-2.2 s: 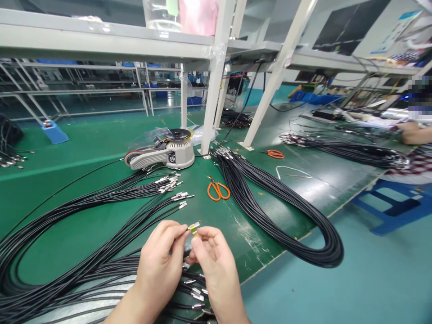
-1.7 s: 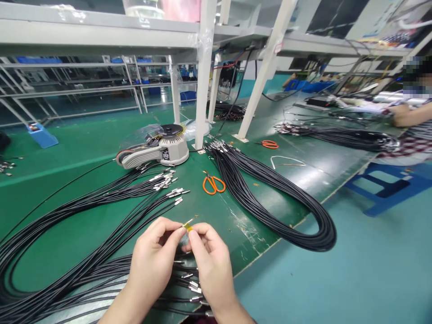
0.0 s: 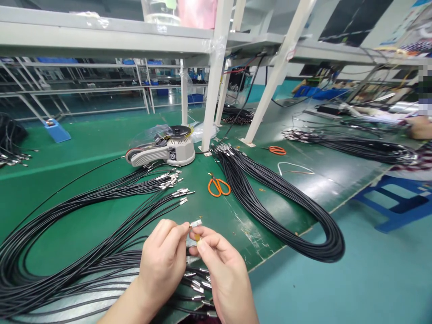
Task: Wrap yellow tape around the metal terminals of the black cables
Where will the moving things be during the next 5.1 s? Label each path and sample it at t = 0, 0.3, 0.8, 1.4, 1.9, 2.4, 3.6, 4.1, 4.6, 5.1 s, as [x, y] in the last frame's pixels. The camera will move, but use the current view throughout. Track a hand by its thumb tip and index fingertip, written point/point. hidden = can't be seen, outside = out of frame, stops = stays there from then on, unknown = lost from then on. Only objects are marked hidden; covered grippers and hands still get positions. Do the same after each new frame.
black cable with metal terminal: [194, 224] [197, 226] [198, 227] [198, 226] [193, 223] [195, 227] [195, 226] [195, 228] [193, 243] [203, 238]
piece of yellow tape: [197, 237] [196, 232] [196, 229] [196, 230] [193, 226] [195, 230] [193, 229] [193, 232] [191, 246] [201, 240]
left hand: [184, 232]/[193, 231] [184, 235]/[194, 233] [183, 237]/[198, 232] [185, 233]/[198, 224] [185, 229]/[190, 232] [188, 230]/[191, 236] [196, 230]/[187, 244] [195, 231]/[187, 245] [193, 247]/[188, 260] [204, 243]/[203, 247]
right hand: [199, 235]/[197, 247] [197, 234]/[196, 242] [196, 234]/[195, 240] [197, 233]/[193, 236] [210, 234]/[202, 226] [195, 233]/[192, 240] [197, 232]/[197, 244] [196, 232]/[196, 244] [190, 244]/[193, 244] [208, 232]/[211, 243]

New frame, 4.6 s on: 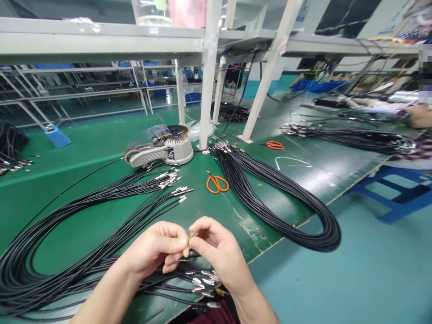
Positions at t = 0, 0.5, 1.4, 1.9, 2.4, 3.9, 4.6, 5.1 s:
black cable with metal terminal: [191, 237] [201, 232] [206, 238] [211, 241] [214, 256] hidden hidden hidden
black cable with metal terminal: hidden hidden hidden hidden hidden [168, 193] [185, 208] [185, 210]
piece of yellow tape: [189, 239] [199, 234] [207, 238] [211, 241] hidden hidden hidden hidden
left hand: [191, 240]/[187, 254] [202, 236]/[202, 241] [193, 243]/[197, 252] [209, 241]/[209, 253] [193, 223]/[196, 227] [162, 204]/[167, 195] [176, 219]/[185, 210] [175, 220]/[187, 216]
right hand: [188, 238]/[191, 238] [206, 226]/[209, 236] [212, 233]/[215, 243] [215, 237]/[217, 247] [223, 242]/[227, 258] [166, 134]/[167, 136] [181, 216]/[185, 225] [181, 216]/[184, 223]

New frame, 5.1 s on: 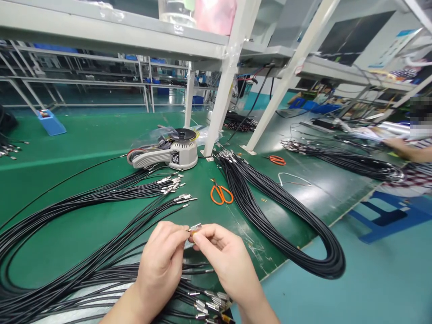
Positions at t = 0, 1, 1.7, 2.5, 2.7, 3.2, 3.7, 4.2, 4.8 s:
black cable with metal terminal: [195, 227] [195, 226] [194, 226] [189, 219] [192, 221] [194, 226] [194, 227] stops
piece of yellow tape: [192, 232] [194, 230] [193, 229] [187, 223] [191, 226] [193, 230] [191, 231] stops
left hand: [183, 236]/[198, 234] [182, 236]/[198, 231] [181, 237]/[196, 230] [180, 229]/[185, 222] [181, 232]/[188, 224] [184, 232]/[191, 234] [186, 232]/[189, 240] [190, 231]/[186, 243] [189, 230]/[186, 239]
right hand: [192, 233]/[194, 241] [192, 231]/[195, 241] [191, 231]/[195, 240] [204, 232]/[199, 225] [204, 231]/[199, 230] [195, 235]/[193, 243] [195, 236]/[195, 248] [196, 235]/[195, 246] [194, 238]/[192, 250]

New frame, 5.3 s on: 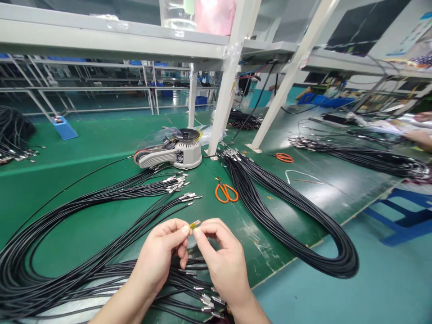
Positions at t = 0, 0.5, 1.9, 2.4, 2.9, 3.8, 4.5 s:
black cable with metal terminal: [195, 224] [194, 223] [211, 244] [211, 251] [208, 249] [207, 235] [201, 231]
piece of yellow tape: [192, 226] [191, 225] hidden [210, 251] [206, 249] [206, 235] [200, 231]
left hand: [194, 225]/[189, 238] [193, 227]/[190, 238] [211, 246]/[213, 260] [212, 254]/[209, 240] [203, 247]/[201, 256] [201, 234]/[204, 230] [199, 233]/[202, 231]
right hand: [198, 231]/[197, 240] [197, 228]/[196, 239] [212, 242]/[216, 252] [219, 248]/[218, 256] [215, 251]/[213, 251] [211, 234]/[212, 238] [205, 226]/[208, 234]

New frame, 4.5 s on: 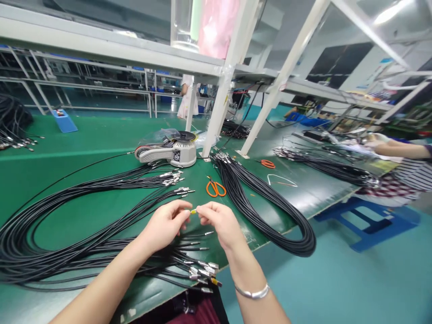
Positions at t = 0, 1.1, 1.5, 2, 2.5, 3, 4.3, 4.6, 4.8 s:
black cable with metal terminal: [194, 212] [201, 244] [203, 236] [207, 242] [206, 240] [205, 237] hidden hidden [204, 219]
piece of yellow tape: [193, 212] [201, 239] [201, 234] [203, 242] [203, 241] [204, 239] hidden hidden hidden
left hand: [192, 212]/[195, 213] [200, 227]/[205, 227] [181, 239]/[184, 240] [203, 241]/[204, 246] [203, 245]/[203, 248] [201, 237]/[202, 248] [190, 204]/[195, 202] unknown
right hand: [197, 206]/[199, 214] [207, 238]/[207, 243] [207, 232]/[207, 237] [209, 239]/[209, 245] [208, 238]/[208, 244] [207, 235]/[208, 243] [197, 144]/[194, 147] [193, 139]/[192, 142] [191, 137]/[191, 139]

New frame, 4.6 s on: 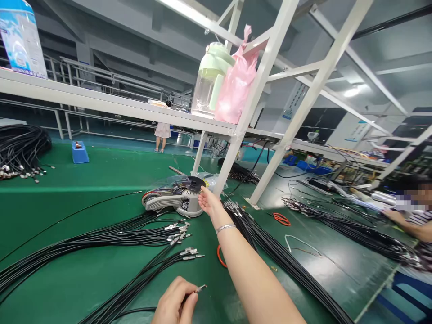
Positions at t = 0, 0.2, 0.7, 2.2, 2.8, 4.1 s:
black cable with metal terminal: [200, 282] [199, 278] [198, 281] [206, 288] [204, 288] [204, 292]
piece of yellow tape: hidden hidden [213, 279] [204, 292] [201, 293] [202, 296]
right hand: [202, 188]/[201, 190] [201, 186]/[201, 187] [214, 275]/[212, 280] [204, 295]/[199, 303] [206, 296]/[198, 299] [207, 301]/[204, 311]

